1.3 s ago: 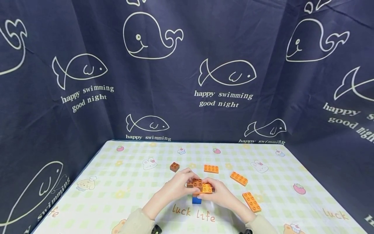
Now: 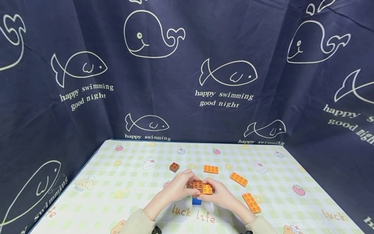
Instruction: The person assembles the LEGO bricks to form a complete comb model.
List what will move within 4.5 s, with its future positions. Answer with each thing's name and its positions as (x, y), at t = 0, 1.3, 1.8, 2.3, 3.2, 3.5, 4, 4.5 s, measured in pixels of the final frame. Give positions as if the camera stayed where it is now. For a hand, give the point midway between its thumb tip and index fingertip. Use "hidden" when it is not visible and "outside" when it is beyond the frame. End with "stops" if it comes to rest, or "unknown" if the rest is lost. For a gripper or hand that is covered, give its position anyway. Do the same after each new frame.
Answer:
right hand: (202, 192) (203, 190) (207, 191) (214, 189) (228, 188) (232, 189) (241, 190) (249, 194)

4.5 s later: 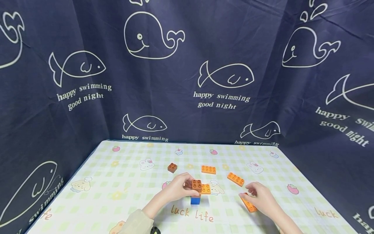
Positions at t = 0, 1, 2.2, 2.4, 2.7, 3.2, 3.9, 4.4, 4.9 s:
orange flat 2x4 plate: (248, 203) (248, 202) (246, 197) (245, 194) (242, 190) (236, 185) (227, 181) (222, 181) (218, 178)
right hand: (246, 193) (249, 202) (249, 199) (248, 196) (244, 192) (239, 186) (230, 181) (224, 181) (219, 179)

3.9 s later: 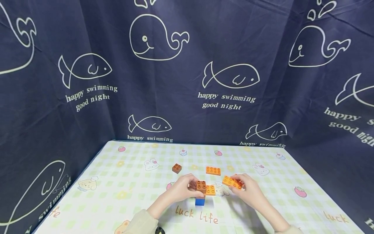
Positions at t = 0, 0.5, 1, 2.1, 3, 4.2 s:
orange flat 2x4 plate: (232, 183) (227, 182) (222, 180) (214, 179) (208, 183) (207, 184)
right hand: (234, 183) (228, 182) (224, 180) (214, 180) (209, 182) (208, 184)

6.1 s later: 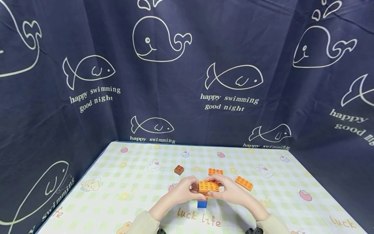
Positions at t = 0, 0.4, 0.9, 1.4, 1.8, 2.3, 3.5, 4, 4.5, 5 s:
left hand: (207, 195) (207, 195) (207, 196) (207, 196) (204, 192) (200, 184) (199, 187) (201, 186) (200, 184) (199, 181)

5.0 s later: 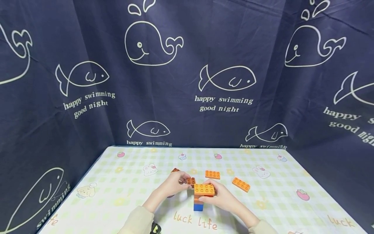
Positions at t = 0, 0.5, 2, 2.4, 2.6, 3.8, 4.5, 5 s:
brown square brick: (191, 181) (191, 176) (197, 181) (198, 183) stops
left hand: (195, 184) (195, 177) (201, 181) (202, 183) (203, 183) (205, 186) stops

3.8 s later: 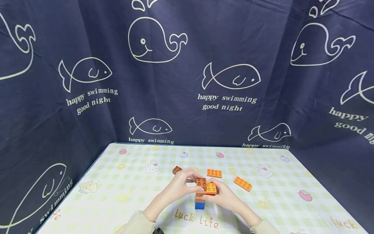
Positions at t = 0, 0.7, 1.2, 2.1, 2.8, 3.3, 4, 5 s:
right hand: (206, 192) (205, 192) (206, 192) (206, 191) (213, 191) (219, 192) (229, 181) (240, 177)

